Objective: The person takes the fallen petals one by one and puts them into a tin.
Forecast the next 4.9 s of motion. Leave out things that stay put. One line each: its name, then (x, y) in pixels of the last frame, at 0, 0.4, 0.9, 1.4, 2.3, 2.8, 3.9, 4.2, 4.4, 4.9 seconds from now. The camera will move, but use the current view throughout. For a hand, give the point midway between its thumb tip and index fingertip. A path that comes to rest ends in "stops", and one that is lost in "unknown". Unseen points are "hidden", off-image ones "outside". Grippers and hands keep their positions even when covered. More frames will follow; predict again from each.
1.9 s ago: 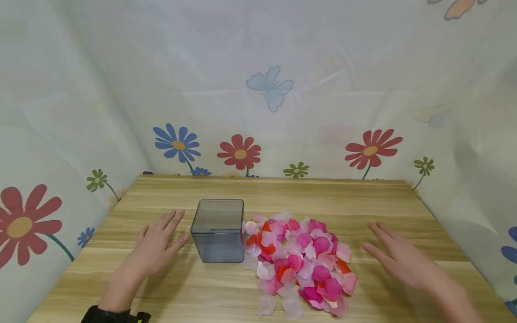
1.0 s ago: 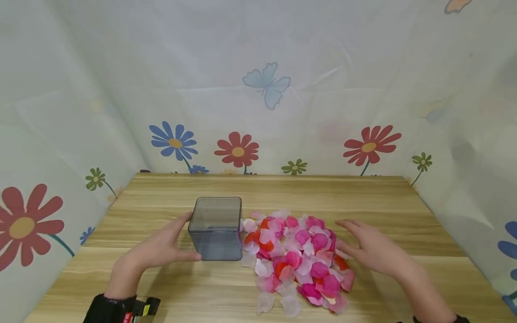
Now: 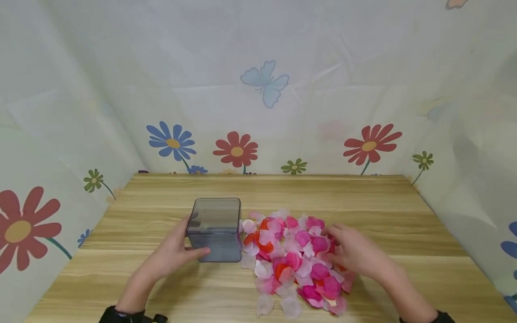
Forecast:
bunch of magenta and pale pink petals: (320, 244) (320, 244) (320, 244) (321, 246) (318, 253) (322, 251) (312, 227) (305, 221) (299, 218) (283, 207)
right hand: (324, 247) (325, 248) (322, 252) (321, 247) (316, 261) (318, 257) (306, 234) (298, 226) (293, 223) (279, 212)

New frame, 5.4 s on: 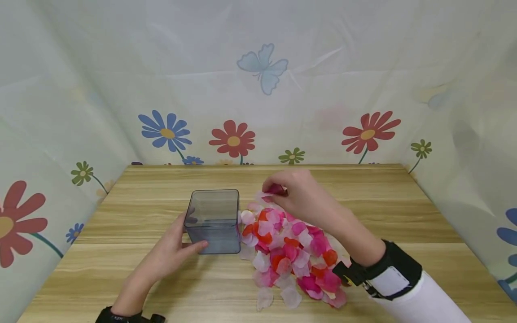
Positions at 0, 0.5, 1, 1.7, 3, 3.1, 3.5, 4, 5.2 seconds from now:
bunch of magenta and pale pink petals: (271, 191) (251, 189) (229, 184) (212, 195) (224, 227) stops
right hand: (268, 197) (249, 194) (228, 187) (213, 197) (223, 194) (227, 189) (251, 185) (262, 207) (265, 227)

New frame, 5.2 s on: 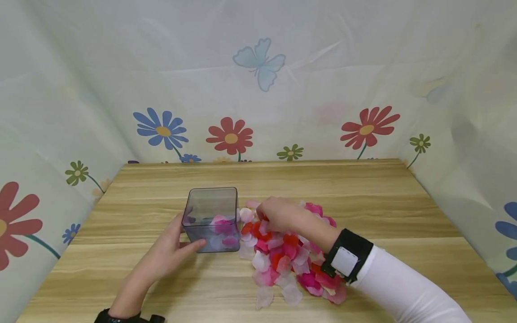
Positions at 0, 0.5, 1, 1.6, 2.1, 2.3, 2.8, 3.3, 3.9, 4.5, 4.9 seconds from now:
red fabric petals: (263, 218) (255, 223) (256, 218) (260, 204) (251, 193) (246, 191) (221, 199) (211, 208) (210, 237) stops
right hand: (264, 226) (267, 220) (267, 213) (266, 204) (260, 193) (255, 192) (234, 197) (222, 205) (221, 204) (227, 191) (246, 189)

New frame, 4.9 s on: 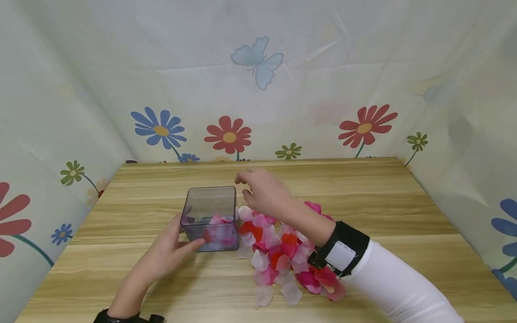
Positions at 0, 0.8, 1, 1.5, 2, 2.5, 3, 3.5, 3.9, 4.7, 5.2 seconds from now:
red and pink petal pair: (256, 232) (256, 232) (256, 232) (255, 233) (258, 235) (257, 223) (254, 206) (236, 193) (223, 201) (211, 211) (213, 242)
right hand: (244, 188) (258, 229) (259, 230) (262, 230) (263, 229) (263, 220) (260, 204) (244, 193) (230, 196) (218, 205) (218, 204)

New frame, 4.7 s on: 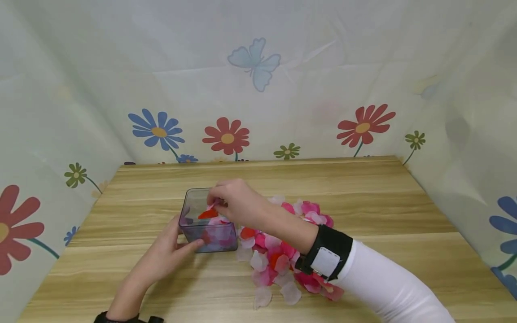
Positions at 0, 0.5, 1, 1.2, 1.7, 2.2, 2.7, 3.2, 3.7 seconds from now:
red and pink petal pair: (209, 213) (211, 244) stops
right hand: (216, 206) (216, 205) (234, 198) (246, 201) (278, 219) (293, 228) (293, 227) (290, 221) (284, 218)

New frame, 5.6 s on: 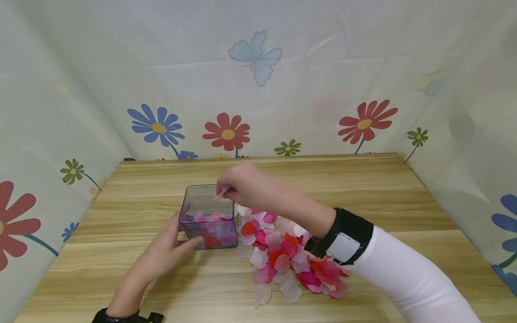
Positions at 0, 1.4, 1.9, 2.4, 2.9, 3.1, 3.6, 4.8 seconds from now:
pale pink and white petals: (223, 192) (216, 216) stops
red fabric petal: (247, 229) (247, 229) (247, 229) (247, 229) (247, 229) (247, 229) (252, 230) (252, 217)
right hand: (224, 198) (216, 205) (235, 166) (251, 193) (254, 215) (254, 217) (260, 224) (262, 213)

